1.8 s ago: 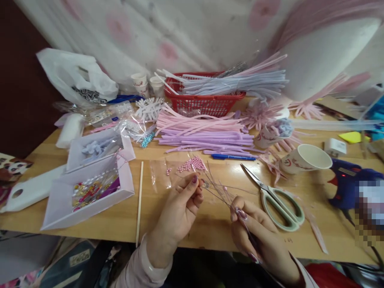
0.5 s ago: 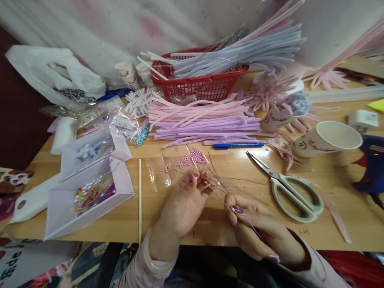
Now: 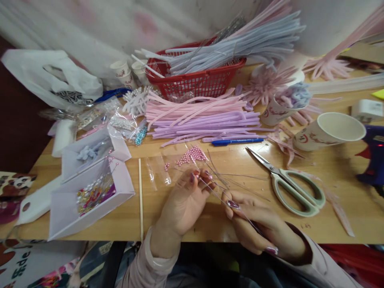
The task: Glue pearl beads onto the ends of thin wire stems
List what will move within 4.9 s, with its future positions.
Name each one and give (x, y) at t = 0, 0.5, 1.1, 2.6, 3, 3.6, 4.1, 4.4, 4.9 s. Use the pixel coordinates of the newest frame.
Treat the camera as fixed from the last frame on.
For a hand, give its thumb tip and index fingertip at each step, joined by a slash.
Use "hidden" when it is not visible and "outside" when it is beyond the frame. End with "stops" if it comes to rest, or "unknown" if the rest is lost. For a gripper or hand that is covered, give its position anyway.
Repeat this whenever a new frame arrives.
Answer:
pearl-tipped wire stems: (219, 196) (219, 196) (219, 195) (220, 192) (220, 192) (221, 195) (219, 186) (214, 199) (74, 167)
left hand: (196, 173)/(194, 174) (197, 174)/(195, 173) (200, 174)/(197, 173) (201, 175)/(197, 173) (201, 175)/(198, 173) (186, 177)/(200, 175) (227, 197)/(233, 187) (211, 211)/(222, 204) (49, 177)/(68, 169)
right hand: (228, 203)/(231, 217) (227, 202)/(227, 215) (227, 202)/(228, 214) (227, 201)/(229, 214) (227, 201)/(229, 215) (231, 202)/(235, 217) (226, 198)/(227, 205) (224, 215)/(223, 222) (222, 249)/(220, 253)

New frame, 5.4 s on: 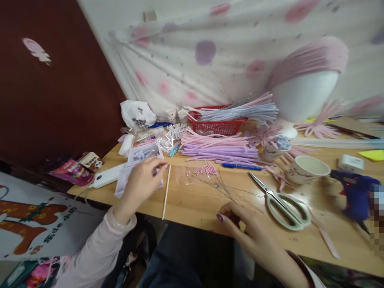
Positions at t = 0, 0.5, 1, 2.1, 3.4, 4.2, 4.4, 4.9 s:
bunch of thin bare wire stems: (246, 198) (233, 194) (239, 195) (241, 194) (243, 200) (244, 198) (243, 200) (237, 199)
left hand: (166, 166)/(170, 165) (223, 192)/(234, 188) (228, 194)/(234, 189) (227, 191)/(232, 195) (236, 203)/(236, 205) (243, 199)/(237, 201) (240, 201)/(237, 200) (235, 202)/(232, 199)
right hand: (221, 213)/(222, 222) (249, 196)/(247, 202) (254, 198)/(252, 199) (256, 192)/(253, 192) (267, 190)/(259, 185) (264, 188)/(288, 168) (259, 187)/(262, 173) (249, 190)/(247, 183)

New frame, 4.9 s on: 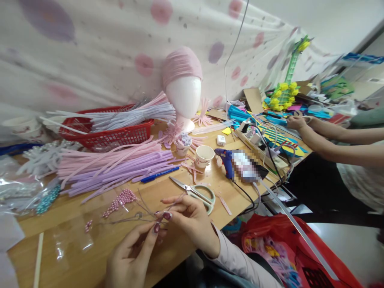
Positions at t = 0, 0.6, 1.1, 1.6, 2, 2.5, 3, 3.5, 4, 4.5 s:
bunch of thin bare wire stems: (161, 221) (168, 226) (162, 228) (165, 230) (164, 229) (166, 231) (167, 229) (168, 227) (165, 221) (163, 215)
left hand: (158, 230)/(157, 223) (162, 241)/(169, 227) (161, 237)/(163, 224) (165, 237)/(169, 230) (157, 237)/(163, 229) (161, 243)/(170, 230) (160, 244)/(166, 238) (158, 243)/(166, 237) (161, 225)/(168, 224) (159, 220)/(165, 226)
right hand: (163, 215)/(162, 202) (169, 216)/(182, 196) (157, 227)/(165, 227) (162, 224)/(172, 230) (164, 219)/(174, 226) (168, 217)/(175, 225) (170, 213)/(178, 223) (171, 211)/(180, 221) (164, 215)/(172, 220) (166, 208)/(168, 211)

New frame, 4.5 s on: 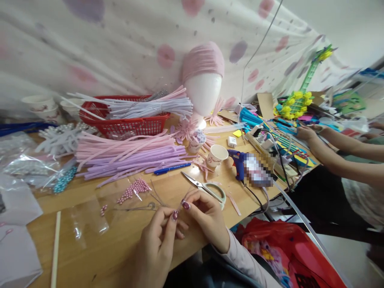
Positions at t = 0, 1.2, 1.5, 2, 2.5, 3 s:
bunch of thin bare wire stems: (179, 208) (174, 205) (170, 208) (168, 210) (176, 212) (179, 216)
blue hot glue gun: (238, 161) (238, 161) (241, 162) (272, 156) (216, 198) (207, 204)
left hand: (176, 212)/(179, 219) (164, 220)/(166, 224) (159, 229)/(158, 230) (149, 231)/(150, 228) (159, 230)/(161, 226) (168, 230)/(170, 227)
right hand: (184, 202)/(185, 205) (216, 196)/(218, 201) (237, 162)/(242, 162) (270, 150)/(256, 163) (227, 186)/(198, 199) (211, 196)/(191, 198)

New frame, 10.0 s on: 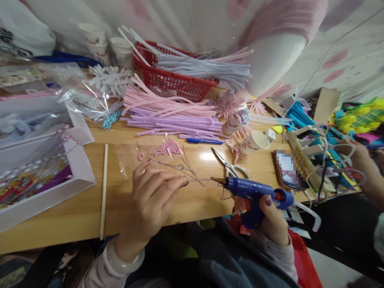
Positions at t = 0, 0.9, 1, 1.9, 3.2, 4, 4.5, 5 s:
bunch of thin bare wire stems: (193, 181) (188, 177) (191, 177) (199, 173) (196, 177) (192, 176) stops
blue hot glue gun: (253, 194) hidden hidden (293, 166) stops
left hand: (179, 180)/(187, 181) (178, 182)/(181, 184) (179, 184)/(181, 185) (207, 180)/(202, 177) (162, 172)/(166, 161) (137, 161)/(141, 156) (133, 159)/(141, 160) (129, 160)/(130, 158)

